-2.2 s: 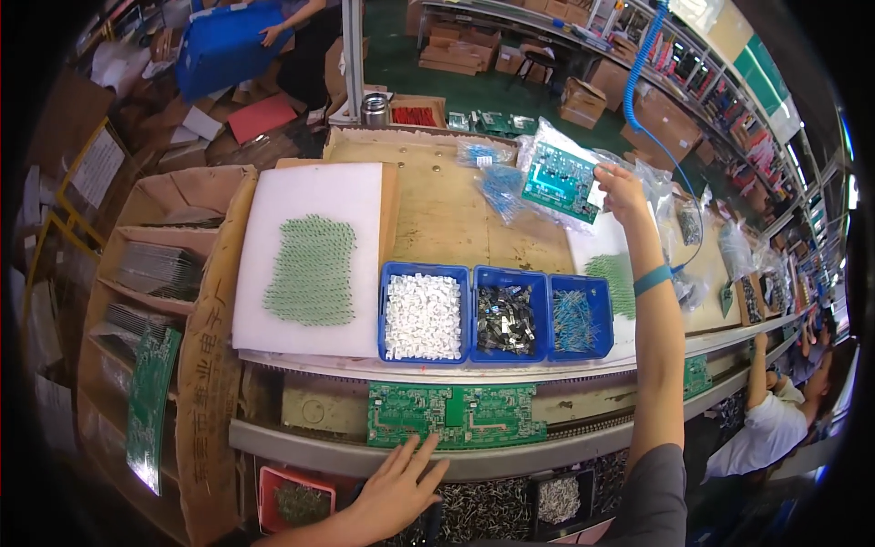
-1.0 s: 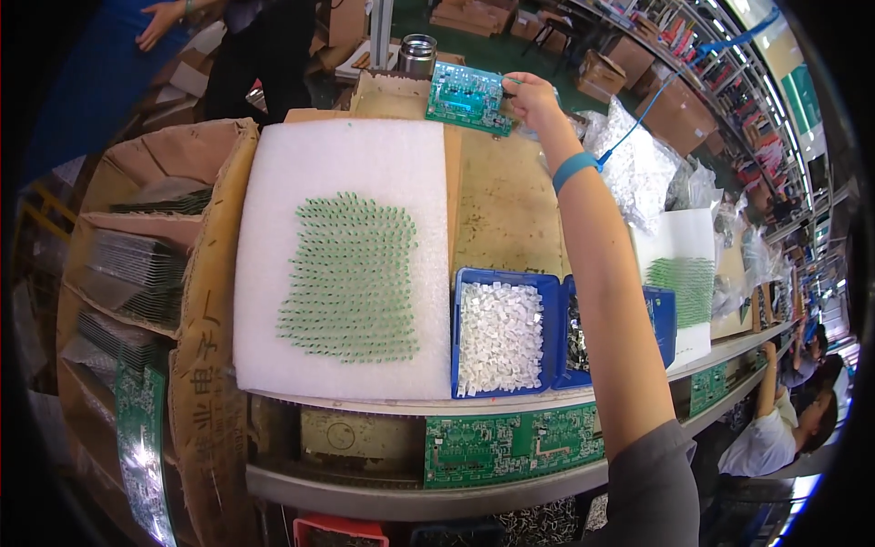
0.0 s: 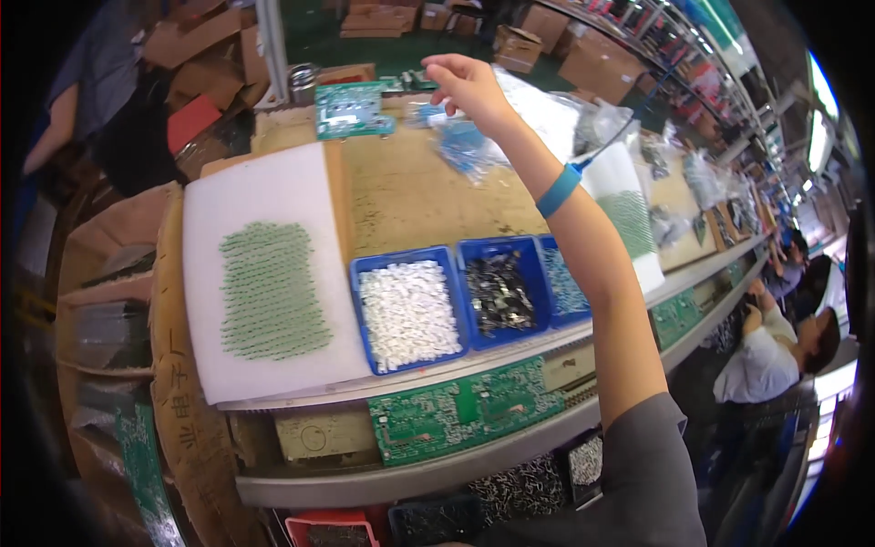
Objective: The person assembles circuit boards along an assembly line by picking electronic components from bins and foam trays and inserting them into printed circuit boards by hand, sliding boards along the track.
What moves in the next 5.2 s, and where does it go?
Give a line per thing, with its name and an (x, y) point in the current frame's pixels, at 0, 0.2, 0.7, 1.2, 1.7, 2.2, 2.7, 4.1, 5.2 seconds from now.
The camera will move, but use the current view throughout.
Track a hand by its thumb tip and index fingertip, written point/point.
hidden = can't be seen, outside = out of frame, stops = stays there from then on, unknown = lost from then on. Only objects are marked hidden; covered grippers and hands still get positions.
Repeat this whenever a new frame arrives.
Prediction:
white foam sheet with green components: (625, 222) (625, 222) (625, 222) (628, 231) (625, 232) (635, 219) (642, 255) (655, 260) (641, 262)
right hand: (433, 72)/(428, 68) (602, 145)/(590, 139) (645, 268)/(651, 270) (648, 257)/(646, 257) (637, 261)/(634, 255) (661, 244)/(660, 235) (675, 256)/(669, 247) (674, 298)/(678, 298) (637, 292)/(627, 296)

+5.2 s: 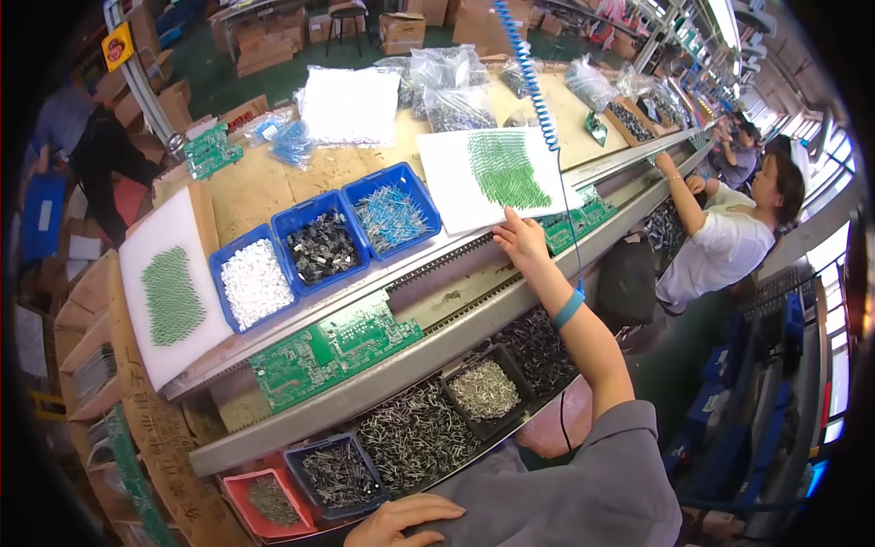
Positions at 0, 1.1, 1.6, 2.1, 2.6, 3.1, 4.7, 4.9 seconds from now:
white foam sheet with green components: (495, 175) (468, 156) (462, 163) stops
right hand: (508, 206)/(506, 216) (487, 198)/(493, 195) (489, 265)/(489, 266) (483, 273)/(484, 267) (480, 278)/(479, 273) (475, 279)/(476, 275) (384, 404)/(378, 399) (385, 390)/(379, 382)

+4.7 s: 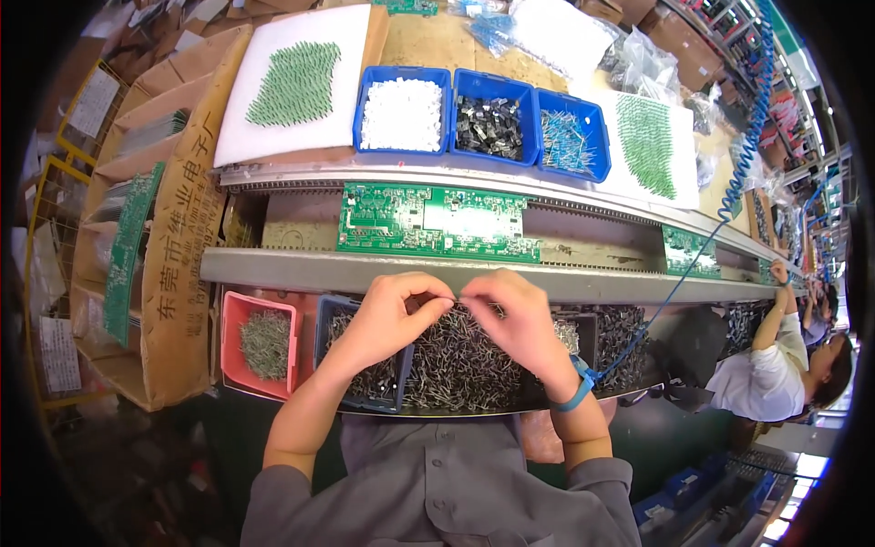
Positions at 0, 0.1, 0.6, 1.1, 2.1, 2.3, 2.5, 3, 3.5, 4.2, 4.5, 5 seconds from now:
small green leaded component: (457, 299) (456, 300) (465, 302) (464, 303) (608, 217) (632, 181) hidden hidden hidden hidden hidden hidden
small black diode: hidden hidden hidden hidden hidden hidden hidden hidden hidden (452, 345) (367, 218) (369, 204)
left hand: (447, 304)/(447, 301) (447, 300)/(449, 298) (457, 307)/(463, 304) (455, 307)/(462, 305) (468, 375)/(480, 355) (464, 384)/(474, 366) (458, 385)/(467, 368) (457, 378)/(462, 369) (461, 374)/(462, 370) (430, 348)/(432, 343) (360, 221)/(363, 211) (356, 214)/(365, 200)
right hand: (466, 307)/(467, 296) (478, 293)/(478, 281) (480, 295)/(482, 281) (476, 304)/(477, 291) (614, 219)/(615, 212) (633, 185)/(632, 182) (630, 179)/(627, 177) (618, 200)/(619, 194) (493, 371)/(494, 367) (476, 375)/(472, 368) (469, 371)/(461, 363) (468, 371)/(456, 359)

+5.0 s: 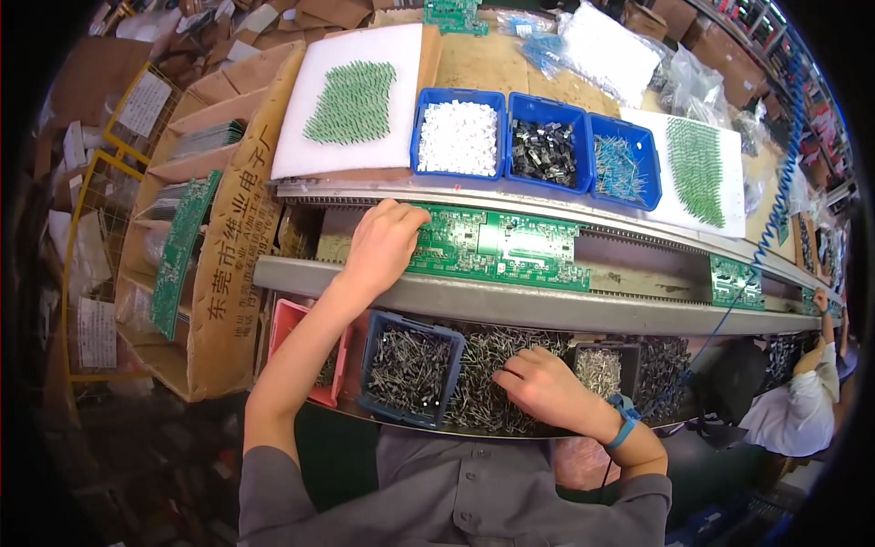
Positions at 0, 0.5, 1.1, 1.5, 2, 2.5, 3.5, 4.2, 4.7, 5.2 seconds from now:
small black diode: hidden hidden (558, 307) (541, 246) (539, 245) (543, 246) hidden hidden hidden hidden
small black diode: hidden hidden hidden hidden hidden hidden (499, 366) (435, 227) stops
left hand: (412, 232)/(422, 219) (420, 231)/(431, 221) (492, 404)/(499, 398) (495, 402)/(496, 398) (499, 406)/(503, 401) (501, 405)/(506, 398) (484, 370)/(490, 362) (421, 235)/(429, 224) (419, 236)/(428, 224) (427, 242)/(436, 228)
right hand: (511, 392)/(501, 380) (514, 392)/(511, 385) (563, 312)/(561, 303) (551, 248)/(545, 244) (548, 251)/(542, 245) (549, 251)/(548, 242) (521, 388)/(518, 379) (496, 399)/(493, 394) (497, 403)/(491, 396) (505, 397)/(495, 390)

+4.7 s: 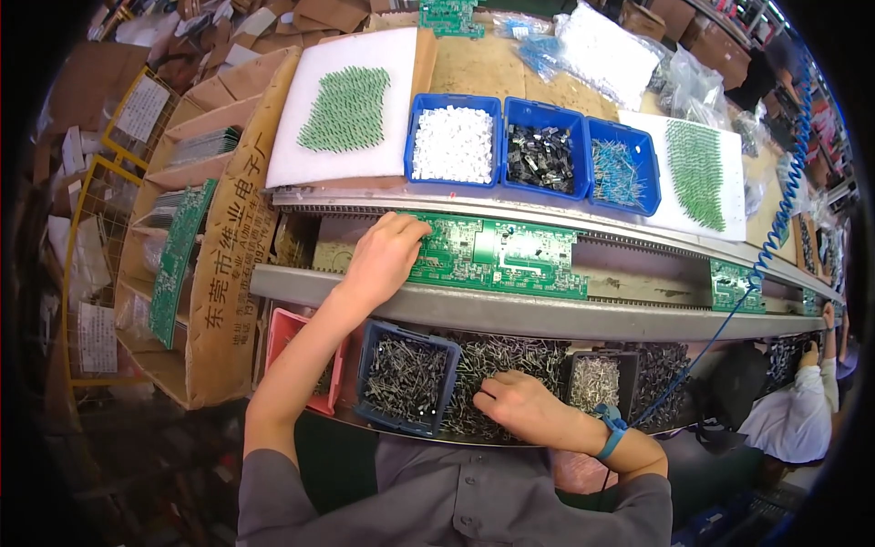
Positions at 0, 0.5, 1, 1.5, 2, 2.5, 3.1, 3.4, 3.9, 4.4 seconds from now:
small black diode: hidden hidden hidden (550, 297) (534, 250) (537, 249) (536, 249) hidden hidden hidden
small black diode: hidden hidden hidden hidden hidden hidden hidden hidden (443, 260) (434, 240)
left hand: (415, 243)/(423, 232) (422, 250)/(431, 235) (478, 394)/(483, 383) (486, 399)/(484, 398) (487, 397)/(485, 396) (492, 396)/(497, 392) (495, 387)/(506, 379) (496, 395)/(500, 386) (433, 263)/(438, 254) (424, 244)/(429, 235)
right hand: (494, 411)/(488, 404) (502, 405)/(492, 398) (508, 405)/(501, 400) (559, 309)/(552, 300) (546, 253)/(538, 250) (545, 255)/(540, 246) (544, 255)/(540, 245) (540, 329)/(537, 311) (507, 405)/(499, 397) (500, 411)/(494, 404)

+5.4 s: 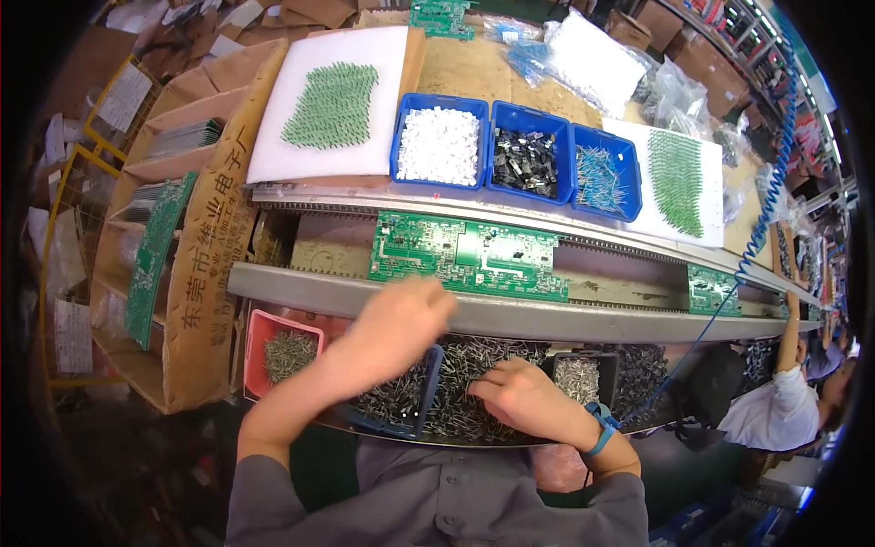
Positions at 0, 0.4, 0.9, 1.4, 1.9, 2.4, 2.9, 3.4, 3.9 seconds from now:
small black diode: hidden (498, 362) (501, 253) (499, 249) (505, 251) hidden hidden hidden hidden
left hand: (437, 323)/(440, 313) (466, 416)/(470, 410) (467, 416)/(471, 410) (473, 415)/(474, 411) (476, 415)/(481, 411) (471, 429)/(472, 425) (419, 257)/(427, 248) (408, 244)/(420, 230) (411, 246)/(423, 233)
right hand: (489, 404)/(484, 396) (514, 372)/(506, 361) (519, 257)/(508, 251) (514, 255)/(504, 253) (510, 255)/(507, 249) (510, 254)/(505, 238) (493, 393)/(487, 385) (490, 396)/(486, 392) (489, 398)/(481, 390)

